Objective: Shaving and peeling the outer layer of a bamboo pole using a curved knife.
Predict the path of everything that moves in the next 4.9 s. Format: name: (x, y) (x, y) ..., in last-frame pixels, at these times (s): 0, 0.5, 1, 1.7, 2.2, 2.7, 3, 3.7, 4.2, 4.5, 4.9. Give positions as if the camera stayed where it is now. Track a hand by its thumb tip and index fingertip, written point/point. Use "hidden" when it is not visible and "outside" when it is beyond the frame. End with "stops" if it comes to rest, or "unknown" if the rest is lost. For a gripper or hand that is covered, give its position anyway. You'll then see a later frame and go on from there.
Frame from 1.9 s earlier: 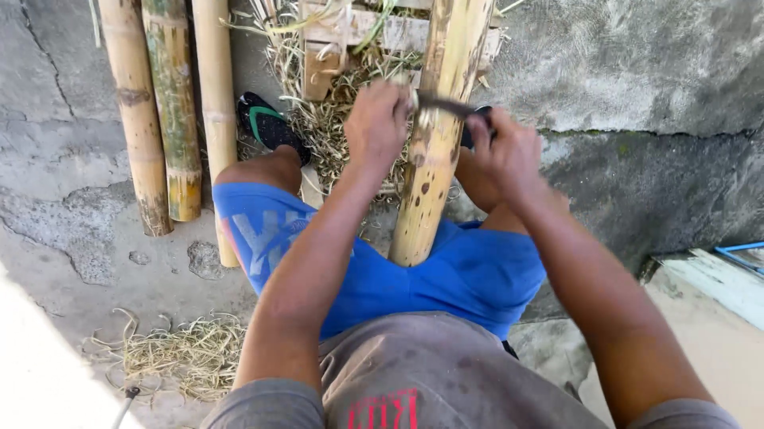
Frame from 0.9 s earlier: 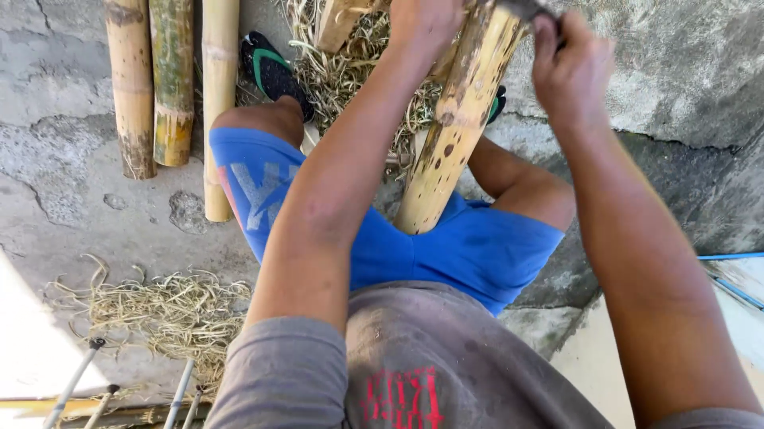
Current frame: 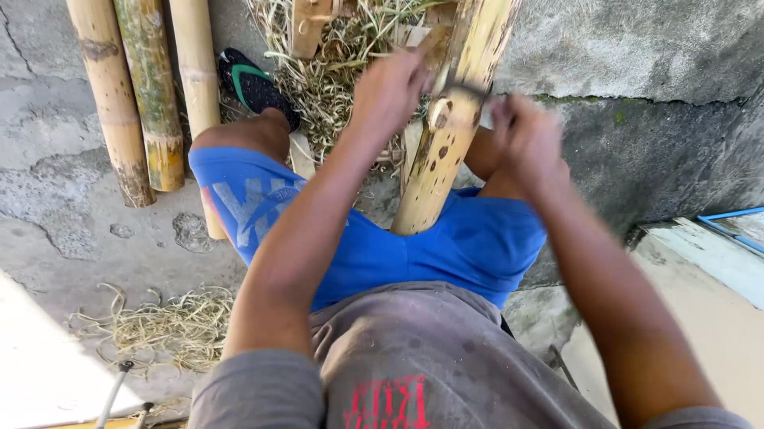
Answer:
curved knife: (470, 89) (474, 63) (473, 99) (470, 150) outside outside outside outside outside outside outside
right hand: (496, 94)/(509, 111) (496, 71)/(514, 85) outside (477, 170)/(490, 159) outside outside outside outside outside outside outside

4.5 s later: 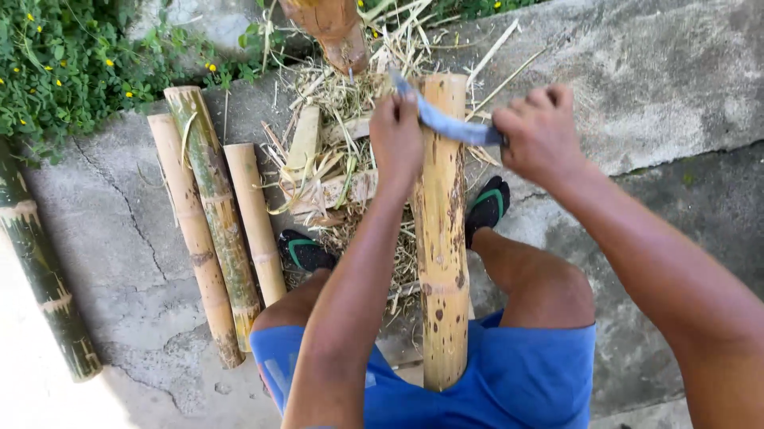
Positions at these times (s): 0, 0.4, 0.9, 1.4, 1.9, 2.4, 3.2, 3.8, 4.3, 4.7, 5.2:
partly shaved thick bamboo pole: (441, 231) (441, 231) (441, 231) (442, 237) (431, 235) (433, 231) (424, 233) stops
curved knife: (451, 126) (446, 114) (448, 123) (503, 82) (449, 99) (460, 74) (438, 170) (419, 108) (422, 117) (406, 82) (397, 96)
left hand: (405, 84)/(412, 106) (405, 74)/(411, 89) (412, 101)/(398, 113) (460, 247)/(434, 224) (452, 247)/(428, 224) (456, 253)/(430, 225) (405, 195)/(387, 190) (353, 89)/(372, 100) (376, 112)/(385, 122) (362, 92)/(371, 96) (345, 97)/(360, 103)
right hand: (505, 122)/(506, 121) (497, 116)/(500, 116) (504, 138)/(503, 134) (530, 126)/(533, 124) (494, 108)/(499, 115) (483, 111)/(491, 118) (502, 168)/(498, 163) (481, 80)/(494, 88) (484, 92)/(488, 96) (474, 57)/(475, 59) (463, 62)/(462, 65)

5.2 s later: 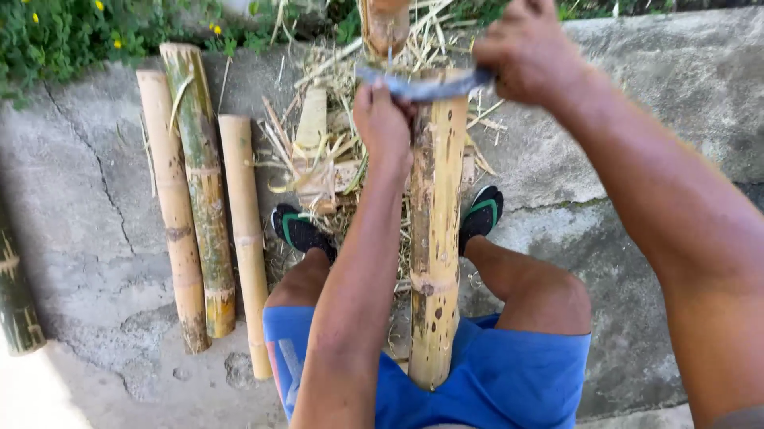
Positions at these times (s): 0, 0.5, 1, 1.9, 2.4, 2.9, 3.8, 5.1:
curved knife: (431, 89) (436, 135) (442, 129) (439, 101) (434, 66) (436, 81) (445, 115) (464, 120)
left hand: (380, 82)/(395, 90) (386, 116)/(398, 131) (389, 101)/(402, 112) (386, 80)/(401, 87) (378, 52)/(393, 63) (384, 70)/(397, 77) (394, 96)/(406, 103) (426, 108)/(420, 109)
right hand: (498, 68)/(498, 70) (502, 111)/(499, 106) (505, 100)/(504, 104) (501, 79)/(501, 78) (496, 38)/(504, 41) (504, 65)/(504, 67) (511, 76)/(509, 83) (480, 137)/(490, 157)

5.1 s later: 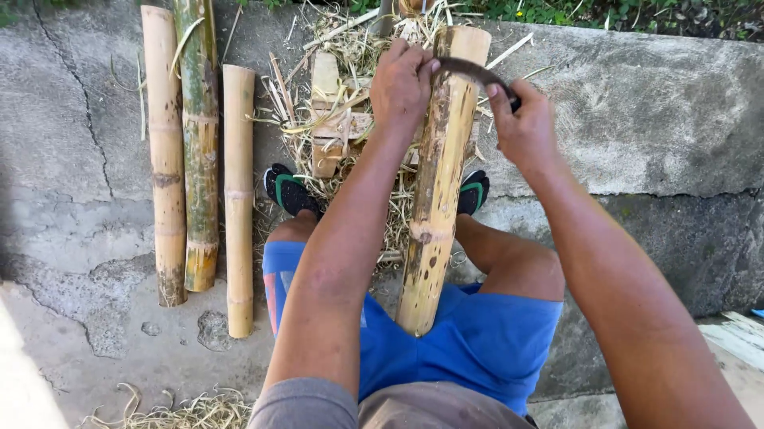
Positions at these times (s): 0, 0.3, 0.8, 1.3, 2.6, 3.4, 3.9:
curved knife: (473, 70) (460, 144) (448, 203) (472, 28) (487, 34) (445, 265) (435, 206)
left hand: (437, 56)/(431, 58) (427, 137)/(421, 139) (413, 201)/(407, 196) (433, 24)/(421, 22) (424, 25)/(417, 29) (406, 261)/(400, 260) (400, 209)/(390, 209)
right hand: (488, 85)/(494, 110) (480, 163)/(491, 176) (470, 217)/(483, 226) (492, 39)/(503, 62) (491, 45)/(501, 68) (458, 268)/(469, 274) (454, 222)/(466, 225)

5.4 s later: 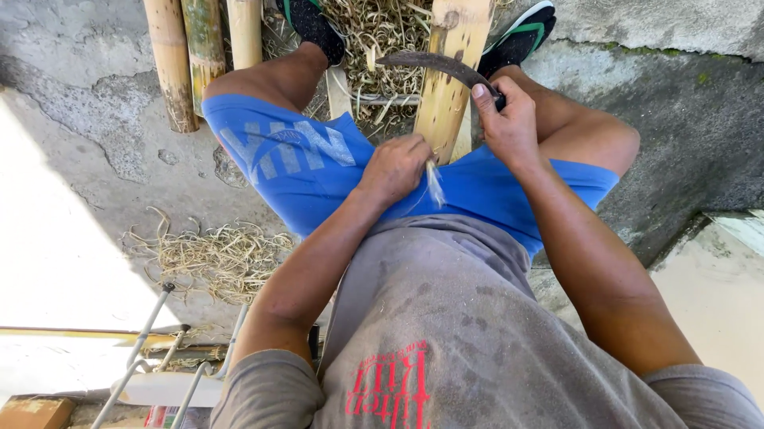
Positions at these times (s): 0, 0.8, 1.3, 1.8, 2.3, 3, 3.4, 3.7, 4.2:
curved knife: (444, 64) (450, 33) (446, 35) (458, 84) (448, 93) (451, 45) (454, 57) (437, 135) (452, 37)
left hand: (426, 161)/(423, 158) (413, 26)/(407, 14) (419, 28)/(411, 27) (425, 72)/(414, 82) (419, 87)/(409, 89) (425, 33)/(414, 32) (429, 47)/(418, 50) (417, 119)/(404, 123) (417, 28)/(419, 22)
right hand: (480, 87)/(484, 106) (476, 57)/(484, 65) (467, 53)/(480, 64) (471, 103)/(483, 106) (469, 108)/(484, 114) (470, 63)/(490, 72) (469, 82)/(490, 88) (452, 156)/(469, 158) (454, 66)/(474, 64)

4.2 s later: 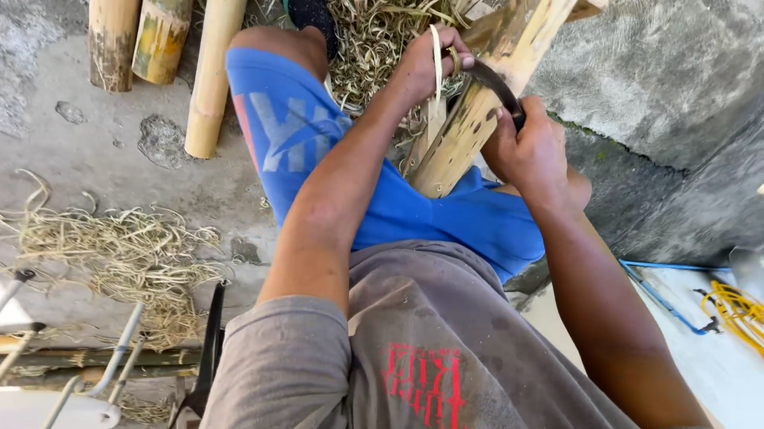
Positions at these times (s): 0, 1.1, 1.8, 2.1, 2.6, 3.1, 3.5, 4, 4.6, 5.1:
partly shaved thick bamboo pole: (509, 62) (522, 39) (507, 18) (487, 47) stops
curved knife: (495, 82) (696, 52) outside outside outside outside (537, 79) outside outside outside
left hand: (459, 62)/(461, 57) (500, 112)/(482, 74) (512, 98)/(465, 50) outside outside outside (506, 49)/(493, 54) outside outside outside
right hand: (497, 110)/(514, 114) (661, 120)/(644, 125) outside outside outside outside (547, 92)/(541, 108) outside/(606, 24) outside outside/(600, 23)

